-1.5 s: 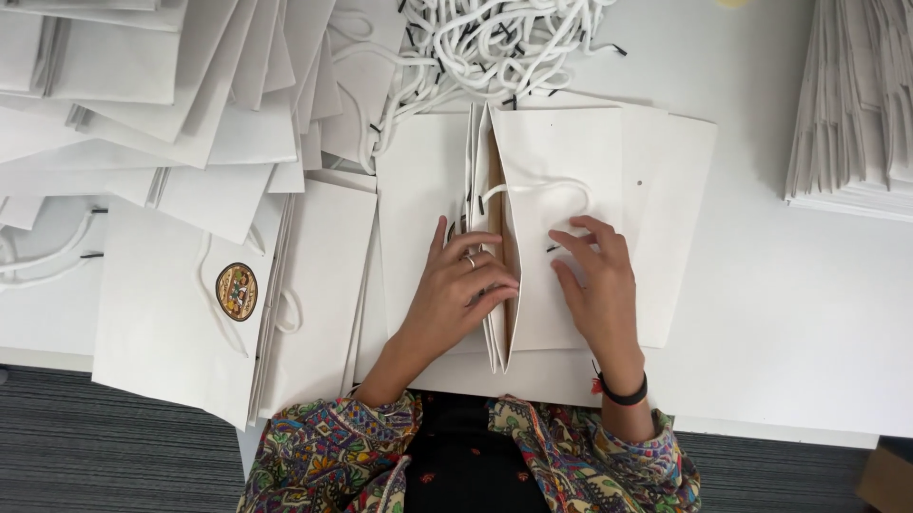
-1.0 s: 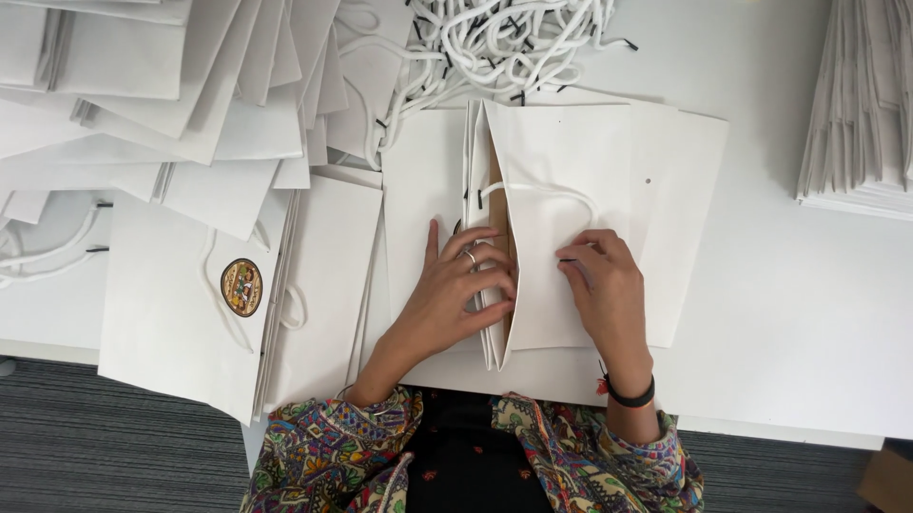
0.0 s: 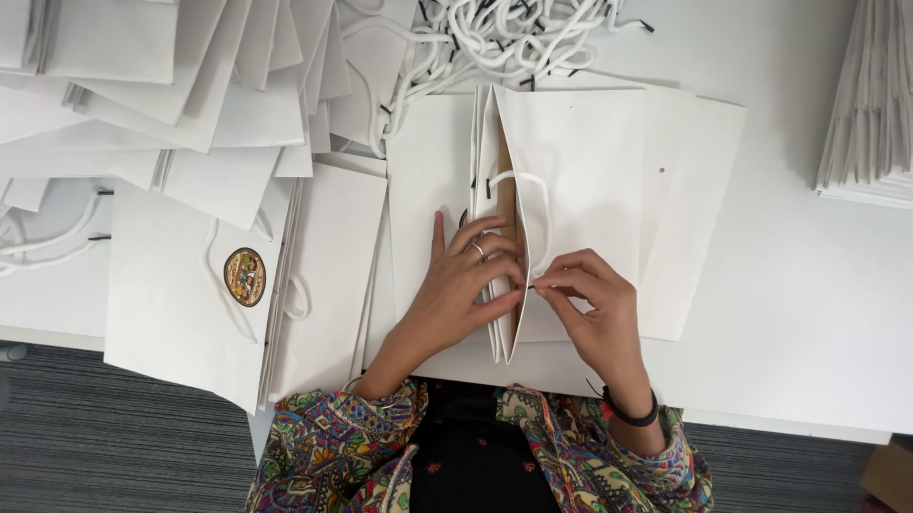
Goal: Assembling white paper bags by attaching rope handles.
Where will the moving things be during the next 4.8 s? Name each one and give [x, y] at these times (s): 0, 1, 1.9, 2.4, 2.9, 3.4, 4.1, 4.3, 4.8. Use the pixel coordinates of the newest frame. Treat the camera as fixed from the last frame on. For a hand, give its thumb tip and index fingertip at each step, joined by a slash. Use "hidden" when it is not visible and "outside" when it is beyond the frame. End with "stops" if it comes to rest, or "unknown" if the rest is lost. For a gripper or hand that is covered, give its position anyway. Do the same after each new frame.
white paper bag with round logo: [516, 221] [516, 222] [518, 222] [513, 226] [523, 226] [531, 221] [519, 230] [520, 234] [388, 194]
white rope handle with black tips: [545, 207] [543, 208] [610, 208] [588, 231] [588, 231] [588, 231] [565, 235] [561, 237] [394, 309]
left hand: [521, 297]/[514, 290] [522, 297]/[514, 287] [509, 270]/[511, 249] [548, 314]/[550, 248] [546, 312]/[525, 233] [527, 299]/[478, 221] [510, 294]/[475, 229] [492, 299]/[467, 243] outside
right hand: [543, 286]/[538, 277] [546, 289]/[539, 275] [571, 259]/[613, 211] [637, 250]/[642, 231] [618, 273]/[670, 223] [637, 261]/[656, 236] [624, 248]/[631, 256] [626, 261]/[630, 223] [478, 318]/[473, 310]

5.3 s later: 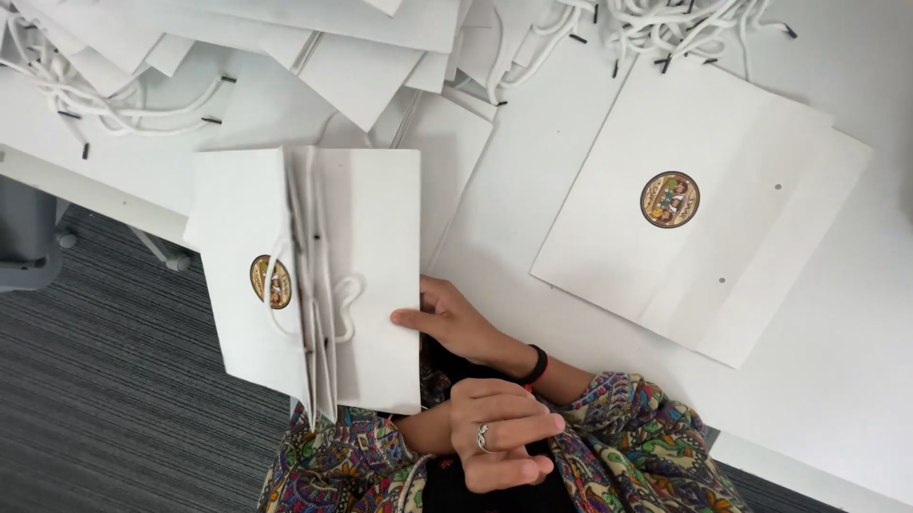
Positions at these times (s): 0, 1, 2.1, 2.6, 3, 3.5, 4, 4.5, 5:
white paper bag with round logo: [311, 278] [345, 209] stops
white paper bag with round logo: [699, 209] [699, 209] [649, 208] [648, 216] [648, 216] [648, 216] [648, 216] [648, 216] [636, 215]
white rope handle with black tips: [349, 292] [383, 217] [397, 222] stops
white rope handle with black tips: hidden hidden hidden [733, 45] [635, 211] [629, 300] [590, 292] [596, 290] [615, 292]
left hand: [554, 464]/[531, 455] [554, 394]/[546, 398] [639, 285]/[648, 214] [638, 285]/[647, 220] [606, 242]/[630, 232] [492, 196]/[514, 214] [628, 305]/[620, 300] [626, 298]/[630, 286] [631, 295]/[639, 286]
right hand: [394, 315]/[380, 295] [416, 269]/[424, 222] [688, 175]/[679, 142] [719, 79]/[714, 66] [593, 308]/[594, 303] [798, 352]/[793, 363] [624, 307]/[618, 304] [660, 298]/[667, 299] [660, 300]/[660, 284]

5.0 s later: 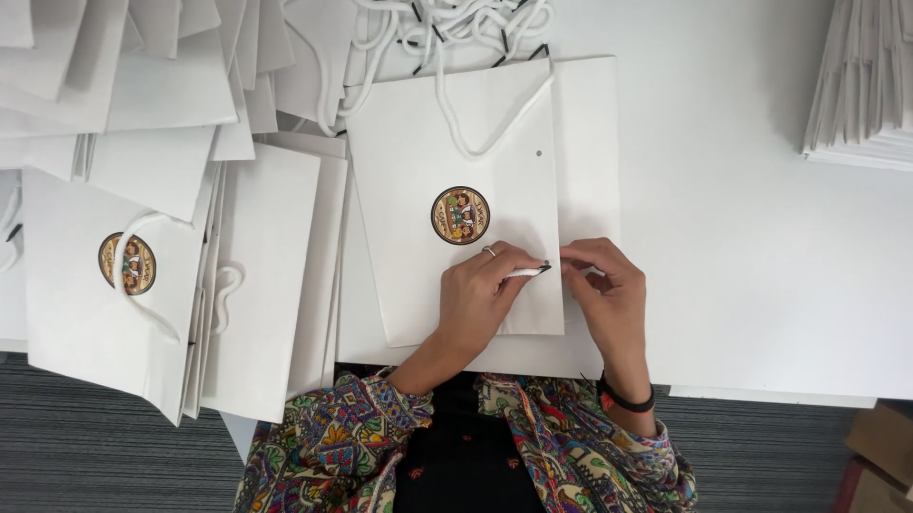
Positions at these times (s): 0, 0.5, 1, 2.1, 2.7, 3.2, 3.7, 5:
white paper bag with round logo: [488, 204] [478, 206] [475, 214] [464, 226] [474, 223] [482, 218] [476, 226] [481, 232]
white rope handle with black tips: [514, 274] [507, 288] [501, 291] [478, 267] [476, 251] [466, 232] [392, 241] hidden
left hand: [530, 272]/[535, 262] [520, 287]/[521, 280] [521, 290]/[526, 278] [492, 200]/[492, 187] [498, 194]/[499, 186] [480, 180]/[489, 165] [407, 224]/[404, 211] [477, 249]/[475, 170]
right hand: [564, 268]/[559, 252] [546, 280]/[541, 257] [539, 288]/[531, 275] [535, 218]/[519, 206] [533, 202]/[524, 168] [542, 180]/[533, 182] [527, 188]/[529, 183] [546, 214]/[521, 194]

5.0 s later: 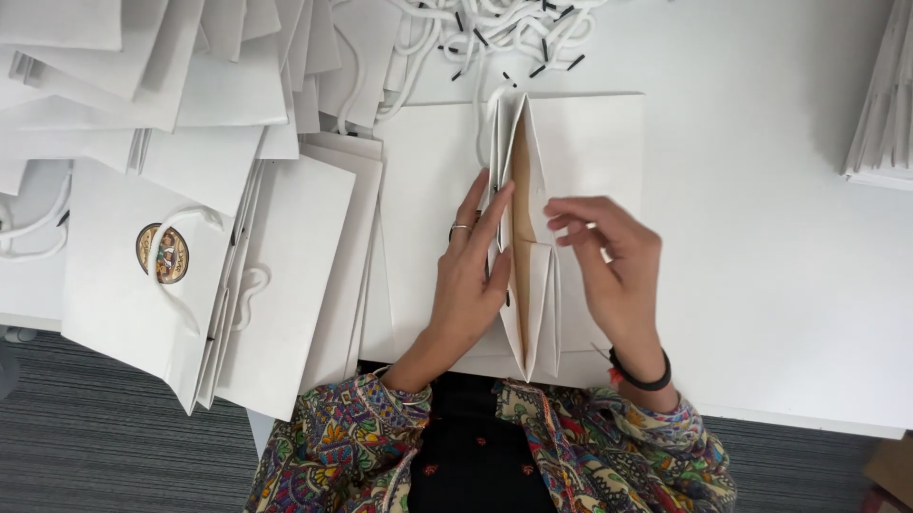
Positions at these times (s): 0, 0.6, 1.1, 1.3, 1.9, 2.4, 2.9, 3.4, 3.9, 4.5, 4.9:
white rope handle with black tips: [482, 143] [474, 134] [667, 162] [607, 185] [570, 229] [570, 245] [569, 246] [571, 246] [648, 262] [613, 295] [605, 276]
left hand: [502, 257]/[505, 180] [505, 251]/[508, 193] [505, 240]/[492, 195] [517, 244]/[500, 215] [539, 284]/[520, 242] [519, 283]/[523, 283] [534, 311]/[526, 294] [520, 309]/[504, 306] [512, 274]/[515, 203] [509, 282]/[497, 186] [509, 285]/[499, 189]
right hand: [572, 225]/[549, 205] [484, 122]/[457, 104] [749, 133]/[797, 109] [614, 216]/[616, 211] [563, 288]/[562, 274] [554, 304]/[542, 293] [541, 302]/[545, 296] [549, 305]/[546, 296] [585, 301]/[604, 251] [610, 331]/[589, 324] [593, 193]/[599, 173]

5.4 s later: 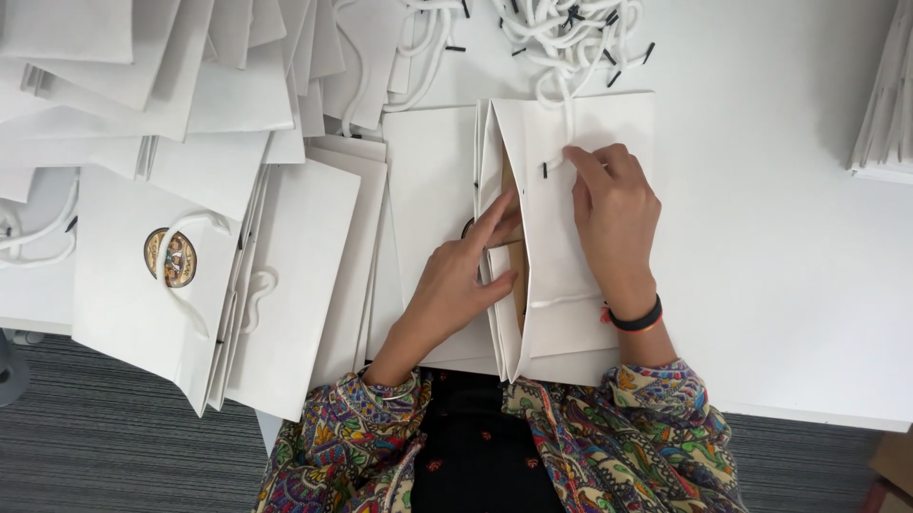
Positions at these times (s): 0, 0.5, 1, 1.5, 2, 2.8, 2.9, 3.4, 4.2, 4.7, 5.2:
white paper bag with round logo: [518, 234] [521, 235] [525, 234] [527, 235] [527, 235] [524, 236] [525, 236] [524, 235] [537, 246] [699, 309] [569, 286]
white rope handle with black tips: hidden hidden hidden hidden hidden hidden hidden hidden [516, 257] [689, 310] [584, 299]
white rope handle with black tips: [602, 264] [605, 251] [585, 247] [585, 249] [578, 245] [564, 246] [565, 246] [638, 228] [663, 245] hidden hidden
left hand: [514, 281]/[503, 181] [516, 283]/[510, 189] [516, 281]/[519, 195] [517, 281]/[524, 199] [521, 280]/[515, 186] [520, 279]/[508, 184] [518, 281]/[501, 182] [524, 280]/[493, 176] [558, 326]/[569, 248] [424, 267]/[394, 208] [533, 302]/[532, 271]
right hand: [587, 174]/[573, 153] [584, 202]/[585, 192] [549, 196]/[548, 185] [548, 191]/[551, 186] [536, 204]/[541, 179] [529, 212]/[521, 186] [529, 212]/[523, 185] [633, 203]/[631, 196] [652, 240]/[648, 221] [740, 239]/[720, 197] [713, 211]/[697, 175]

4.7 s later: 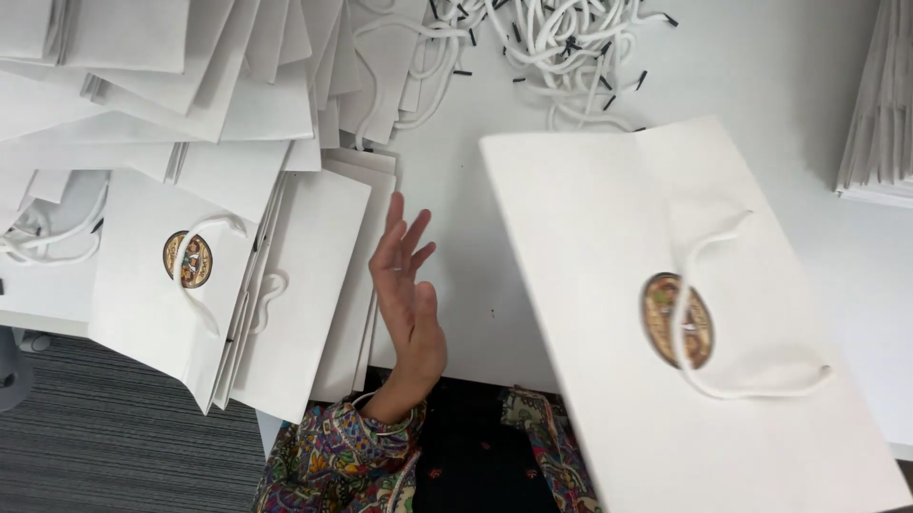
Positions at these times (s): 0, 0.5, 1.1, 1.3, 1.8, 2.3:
white paper bag with round logo: [692, 328] [565, 303] [531, 320] [573, 306] [591, 152] [602, 78]
white rope handle with black tips: [682, 328] [580, 316] [515, 287] [557, 287] [580, 104] outside
left hand: [428, 278]/[401, 220] [530, 318]/[530, 287] [570, 326]/[575, 293] [589, 337]/[598, 306] [537, 319]/[540, 294] [511, 320]/[516, 308]
right hand: [730, 260]/[711, 221] [704, 234]/[690, 199] [787, 266]/[775, 219] [854, 308]/[847, 254] [793, 252]/[791, 187] [845, 192]/[846, 102]

